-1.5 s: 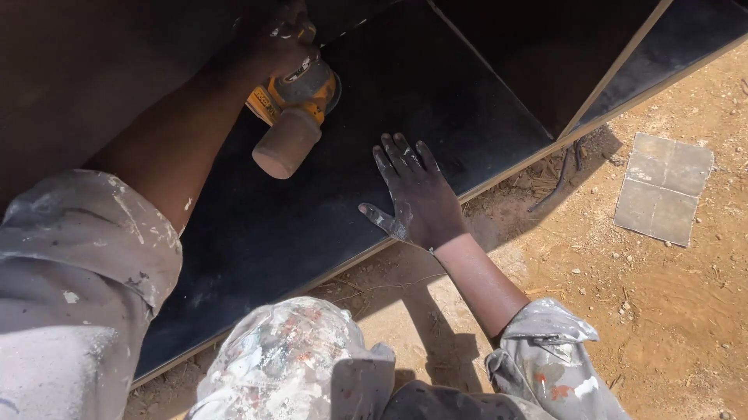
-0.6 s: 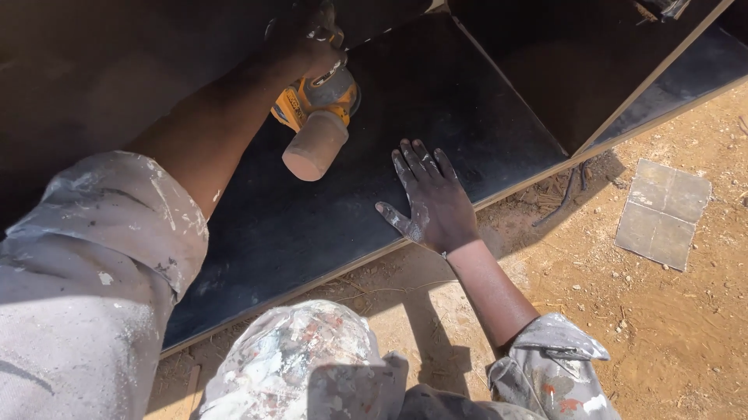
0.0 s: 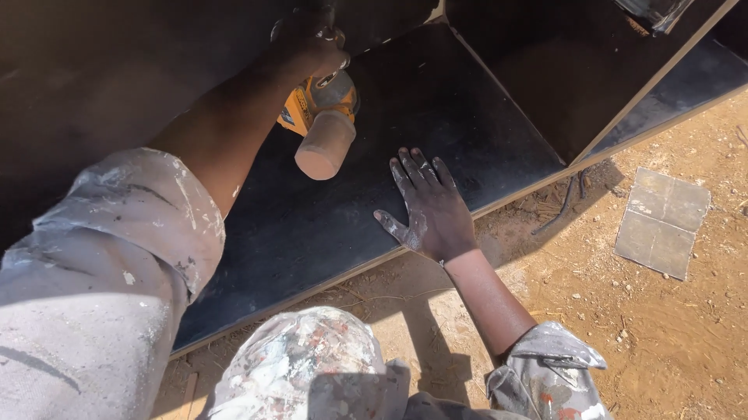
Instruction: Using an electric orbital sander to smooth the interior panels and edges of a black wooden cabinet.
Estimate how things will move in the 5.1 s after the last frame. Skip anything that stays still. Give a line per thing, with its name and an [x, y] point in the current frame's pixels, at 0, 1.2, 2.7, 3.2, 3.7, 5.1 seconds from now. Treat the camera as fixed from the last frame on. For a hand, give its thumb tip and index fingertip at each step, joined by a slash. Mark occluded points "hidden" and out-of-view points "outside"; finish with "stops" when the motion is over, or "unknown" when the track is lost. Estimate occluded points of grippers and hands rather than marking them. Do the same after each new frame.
orange and gray cordless orbital sander: [323, 102] [324, 139] [361, 186] [340, 168] [408, 149] [361, 123]
left hand: [339, 64]/[328, 40] [360, 98]/[340, 53] [387, 155]/[382, 102] [368, 140]/[357, 94] [446, 124]/[453, 65] [398, 99]/[381, 52]
right hand: [375, 218]/[391, 166] [379, 209]/[419, 155] [429, 187]/[449, 151] [470, 182]/[502, 149] stops

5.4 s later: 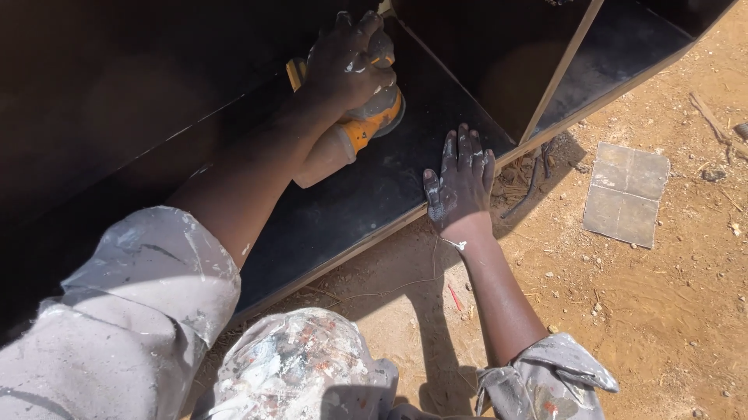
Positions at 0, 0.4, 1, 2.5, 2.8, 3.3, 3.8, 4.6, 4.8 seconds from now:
orange and gray cordless orbital sander: [356, 108] [350, 120] [362, 124] [346, 85] [408, 109] [434, 128] [428, 137] [225, 140] [168, 194]
left hand: [389, 77]/[375, 26] [388, 92]/[380, 44] [400, 95]/[391, 44] [375, 47]/[362, 16] [448, 69]/[430, 8] [479, 92]/[464, 26] [465, 93]/[457, 36] [231, 97]/[202, 58] [179, 155]/[148, 135]
right hand: [429, 169]/[451, 132] [426, 167]/[453, 132] [425, 168]/[453, 132] [462, 170]/[505, 158] [508, 185]/[529, 165] [533, 189]/[526, 164] [521, 188]/[535, 162] [386, 183]/[406, 141] [378, 183]/[406, 143]

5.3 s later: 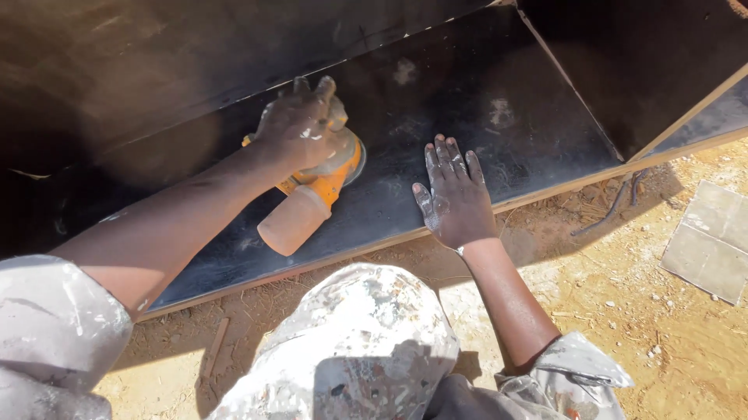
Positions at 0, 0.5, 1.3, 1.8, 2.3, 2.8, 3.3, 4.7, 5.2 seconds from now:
orange and gray cordless orbital sander: [318, 165] [324, 154] [308, 181] [314, 173] [325, 186] [366, 208] [358, 192] [384, 160] [388, 166]
left hand: [354, 130]/[336, 81] [356, 127]/[335, 78] [346, 156]/[335, 109] [348, 151]/[329, 98] [363, 164]/[347, 109] [396, 186]/[390, 139] [393, 169]/[390, 120] [420, 130]/[420, 85] [419, 123]/[418, 81]
right hand: [417, 184]/[431, 148] [415, 183]/[427, 143] [416, 183]/[428, 145] [415, 181]/[428, 149] [467, 169]/[493, 138] [435, 179]/[454, 144] [439, 180]/[455, 145] [451, 177]/[469, 143] [451, 177]/[470, 144]

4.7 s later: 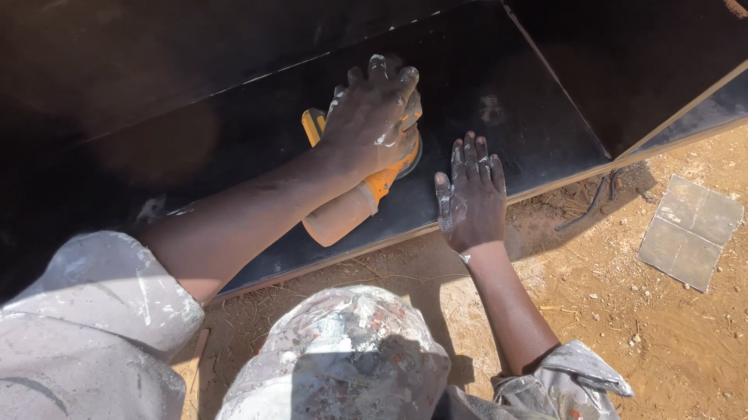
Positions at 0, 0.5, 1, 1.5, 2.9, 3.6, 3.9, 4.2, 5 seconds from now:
orange and gray cordless orbital sander: [372, 160] [375, 166] [354, 140] [447, 96] [473, 98] [222, 177] [144, 181] [198, 124] [422, 40]
left hand: [409, 129]/[408, 82] [407, 121]/[406, 78] [394, 113]/[382, 63] [476, 51]/[477, 21] [483, 65]/[479, 26] [237, 133]/[197, 107] [152, 144]/[110, 126] [186, 88]/[184, 80] outside
right hand: [441, 178]/[458, 142] [441, 178]/[459, 142] [439, 177]/[459, 140] [471, 181]/[489, 141] [523, 155]/[516, 123] [404, 197]/[424, 148] [401, 194]/[426, 142] [400, 194]/[426, 142] [400, 193]/[445, 141]

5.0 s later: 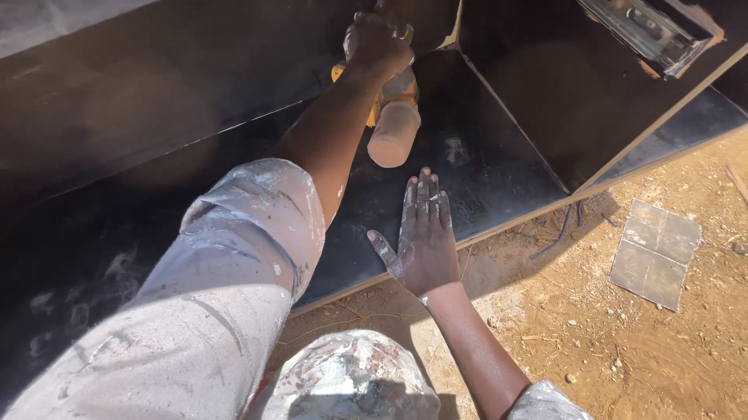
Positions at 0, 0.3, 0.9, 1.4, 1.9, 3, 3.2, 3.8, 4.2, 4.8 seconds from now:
orange and gray cordless orbital sander: [388, 85] [429, 71] [482, 129] [530, 213] [392, 214] [464, 232] [408, 276] [455, 322] [458, 350] [449, 297]
left hand: [404, 44]/[389, 22] [453, 47]/[455, 16] [519, 106]/[523, 48] [565, 192]/[596, 129] [422, 199]/[417, 133] [491, 222]/[501, 153] [446, 257]/[442, 184] [488, 396]/[507, 351] [461, 334]/[491, 317] [413, 210]/[395, 172]
right hand: [372, 233]/[412, 182] [441, 224]/[491, 185] [564, 240]/[588, 205] [571, 254]/[547, 236] [530, 261]/[515, 236] [504, 274]/[494, 256] [450, 287]/[452, 280] [484, 372]/[500, 328] [484, 331]/[474, 317] [490, 293]/[487, 300]

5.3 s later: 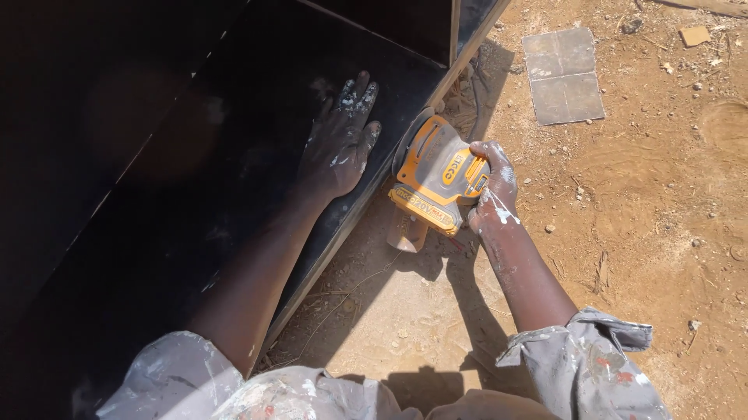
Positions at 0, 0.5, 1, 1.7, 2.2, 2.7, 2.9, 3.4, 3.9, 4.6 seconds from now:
orange and gray cordless orbital sander: [438, 174] [373, 266] [373, 270] [406, 223] [399, 229] [418, 196] [420, 199] [433, 182] [442, 178] [443, 168]
left hand: [374, 124]/[369, 86] [361, 121]/[349, 89] [365, 120]/[351, 84] [368, 120]/[355, 85] [371, 117]/[355, 82] [373, 113]/[359, 78] [370, 115]/[357, 81] [379, 116]/[358, 82] stops
right hand: [469, 149]/[473, 156] [407, 240]/[418, 243] [403, 242]/[418, 241] [435, 205]/[443, 212] [432, 197]/[443, 205] [454, 168]/[467, 172] [444, 178]/[465, 186] [447, 160]/[471, 163] [459, 146]/[490, 136] [463, 142]/[492, 129]

